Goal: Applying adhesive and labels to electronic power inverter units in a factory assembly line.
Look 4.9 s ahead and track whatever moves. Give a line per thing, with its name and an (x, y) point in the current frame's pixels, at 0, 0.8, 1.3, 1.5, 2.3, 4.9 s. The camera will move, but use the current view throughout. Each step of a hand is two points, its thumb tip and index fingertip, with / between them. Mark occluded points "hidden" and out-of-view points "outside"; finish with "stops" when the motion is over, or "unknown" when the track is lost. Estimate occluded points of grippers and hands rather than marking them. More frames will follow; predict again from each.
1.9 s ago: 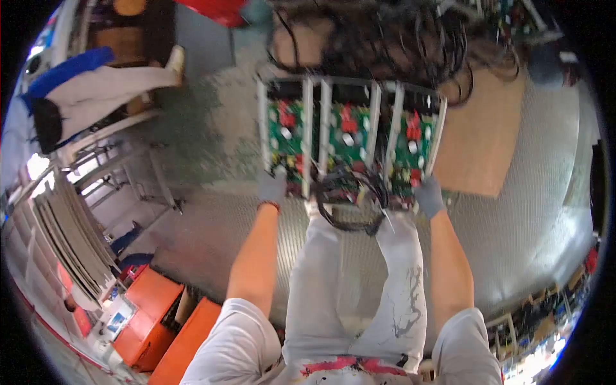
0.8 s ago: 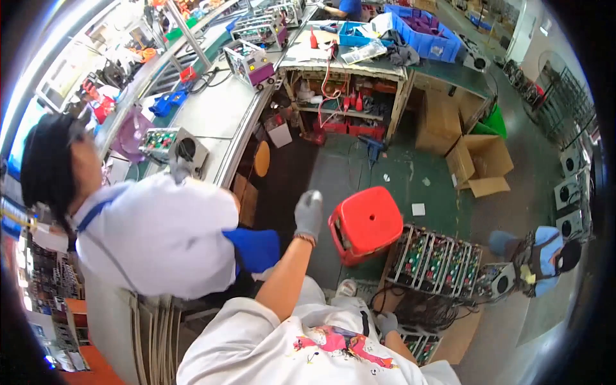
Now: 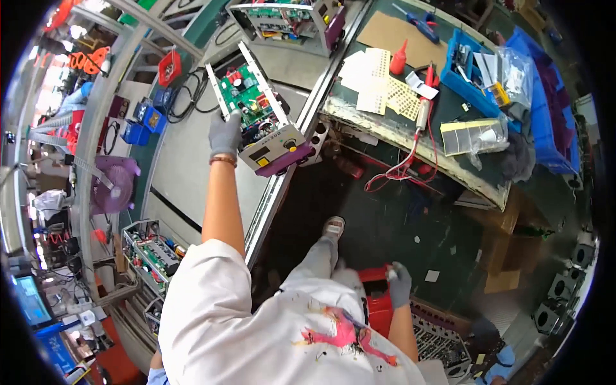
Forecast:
open inverter unit with purple front: (258, 111) (243, 95) (202, 109) (212, 114) stops
yellow sheet of round stickers: (373, 81) (373, 81) (373, 81) (373, 81) (373, 81) (372, 60)
left hand: (238, 113)/(226, 110) (251, 116)/(254, 125) (182, 127)/(182, 127) (181, 128)/(180, 125) (339, 108)/(333, 102) (343, 67)/(375, 82)
right hand: (391, 272)/(392, 265) (263, 83)/(266, 88) (203, 125)/(208, 122) (215, 134)/(218, 127) (373, 102)/(382, 99) (405, 91)/(401, 90)

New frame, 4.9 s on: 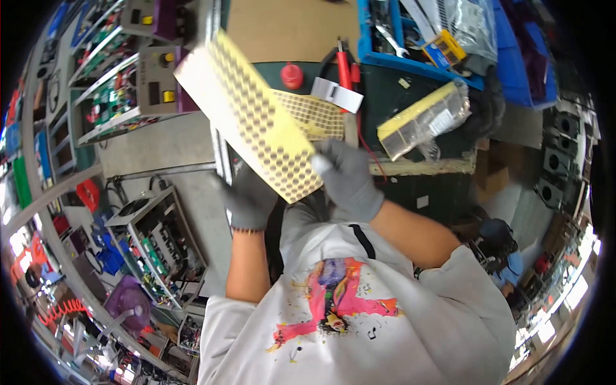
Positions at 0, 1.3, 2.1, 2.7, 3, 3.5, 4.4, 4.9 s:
yellow sheet of round stickers: (252, 117) (199, 305) (183, 315) (180, 312) (181, 314) (189, 321) (191, 321) (187, 317)
metal tweezers: hidden hidden hidden (173, 325) (174, 325) (182, 333) (185, 333) (180, 330)
left hand: (224, 169)/(272, 139) (225, 332)/(203, 327) (194, 330)/(183, 327) (187, 325)/(178, 322) (185, 329)/(178, 324) (192, 335)/(186, 330) (193, 337)/(187, 332) (190, 335)/(184, 327)
right hand: (315, 159)/(309, 153) (210, 317)/(183, 304) (179, 328)/(170, 326) (170, 322)/(161, 321) (171, 322)/(162, 322) (179, 332)/(169, 331) (184, 331)/(174, 331) (180, 328)/(169, 328)

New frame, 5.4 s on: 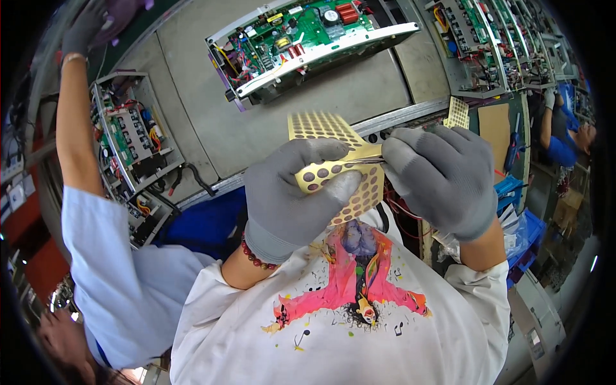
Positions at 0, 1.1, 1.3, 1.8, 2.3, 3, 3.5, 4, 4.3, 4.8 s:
yellow sheet of round stickers: (339, 164) (384, 229) (365, 216) (265, 158) (235, 170) (286, 149) (409, 139) (448, 189) (467, 200) (479, 216)
metal tweezers: (368, 160) (413, 228) (401, 215) (300, 79) (263, 37) (351, 157) (412, 200) (433, 223) (441, 234) hidden
left hand: (348, 177)/(339, 151) (392, 245)/(380, 216) (368, 228)/(357, 200) (244, 203)/(229, 165) (242, 121)/(233, 108) (272, 160)/(272, 147) (389, 197)/(395, 174) (424, 216)/(416, 178) (440, 229)/(437, 188) (418, 216)/(430, 195)
right hand: (405, 173)/(395, 144) (436, 229)/(433, 220) (418, 213)/(422, 204) (314, 80)/(317, 74) (271, 38)/(276, 33) (361, 159)/(362, 160) (421, 212)/(424, 206) (451, 228)/(459, 216) (440, 231)/(440, 225) (456, 231)/(461, 232)

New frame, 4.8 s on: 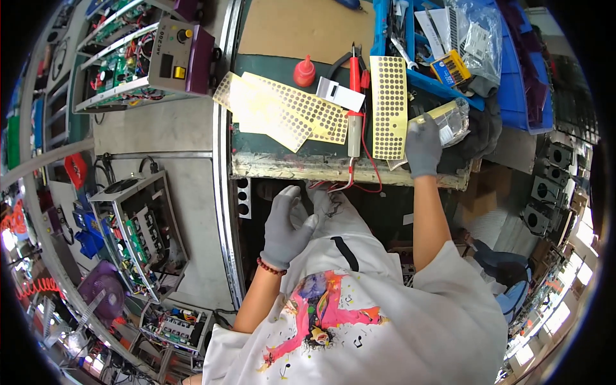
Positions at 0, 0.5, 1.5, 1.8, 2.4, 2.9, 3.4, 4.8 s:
red squeeze bottle of adhesive: (304, 72) (304, 72) (121, 175) (116, 195) (116, 207) (115, 215) (120, 207) (120, 199)
strip of silver barcode labels: hidden hidden (88, 291) (88, 291) (88, 291) (88, 291) (84, 280) (106, 290)
left hand: (313, 217)/(297, 190) (273, 234)/(254, 219) (156, 269)/(153, 273) (155, 267)/(149, 271) (135, 283)/(136, 282) (85, 306)/(94, 310) (103, 293)/(101, 293) (119, 318)/(116, 312)
right hand: (411, 126)/(420, 115) (334, 84)/(352, 63) (116, 157)/(124, 145) (112, 177)/(122, 164) (117, 189)/(126, 172) (118, 201)/(125, 175) (121, 199)/(127, 159) (122, 182)/(131, 160)

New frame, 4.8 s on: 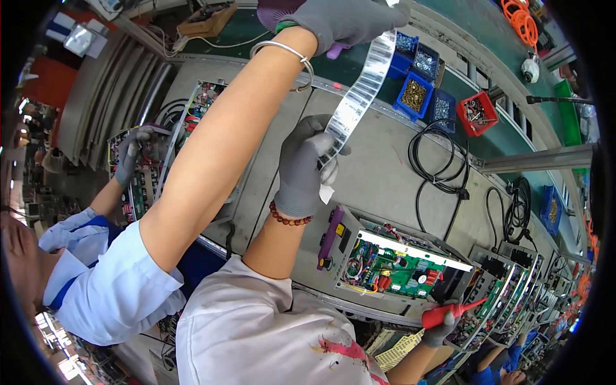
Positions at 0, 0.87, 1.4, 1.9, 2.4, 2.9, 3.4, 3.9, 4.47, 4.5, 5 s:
red squeeze bottle of adhesive: (446, 314) (446, 313) (442, 315) (437, 343) (411, 337) (446, 356) (406, 294) (395, 283) (397, 287) (398, 287) (398, 282)
strip of silver barcode labels: (362, 91) (363, 83) (353, 75) hidden hidden hidden hidden hidden hidden hidden hidden
left hand: (325, 135)/(336, 124) (327, 116)/(337, 120) (318, 112)/(327, 121) (372, 338)/(398, 294) (405, 356)/(414, 328) (372, 354)/(394, 334) (352, 241)/(353, 209) (342, 258)/(355, 208) (345, 259)/(359, 210) (345, 259)/(358, 209) (344, 261)/(363, 208)
right hand: (450, 314)/(450, 304) (449, 313)/(456, 293) (443, 315)/(448, 305) (443, 355)/(444, 329) (420, 352)/(421, 320) (447, 372)/(470, 355) (389, 318)/(436, 274) (375, 297)/(407, 261) (385, 285)/(404, 259) (385, 285)/(404, 259) (381, 278)/(397, 254)

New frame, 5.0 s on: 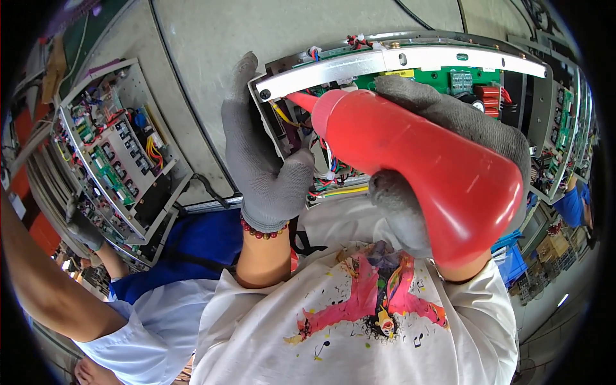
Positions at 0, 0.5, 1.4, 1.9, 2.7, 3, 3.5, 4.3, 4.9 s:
open inverter unit with purple front: (397, 106) (397, 106) (409, 106) (418, 103) (414, 103) (415, 100) (418, 105) (399, 106) (406, 97)
red squeeze bottle of adhesive: (419, 168) (413, 170) (438, 235) (418, 249) (389, 241) (404, 234) (415, 233) (404, 253) (408, 255)
left hand: (294, 163)/(251, 54) (299, 152)/(253, 60) (318, 153)/(265, 82) (328, 135)/(269, 63) (322, 129)/(275, 66) (323, 133)/(275, 64) (327, 154)/(280, 76) (315, 165)/(263, 72) (317, 166)/(255, 109)
right hand: (375, 168)/(379, 99) (387, 188)/(395, 100) (418, 276)/(458, 197) (376, 288)/(421, 220) (358, 264)/(400, 215) (372, 253)/(413, 212) (383, 241)/(436, 214) (391, 250)/(422, 243) (413, 264)/(434, 237)

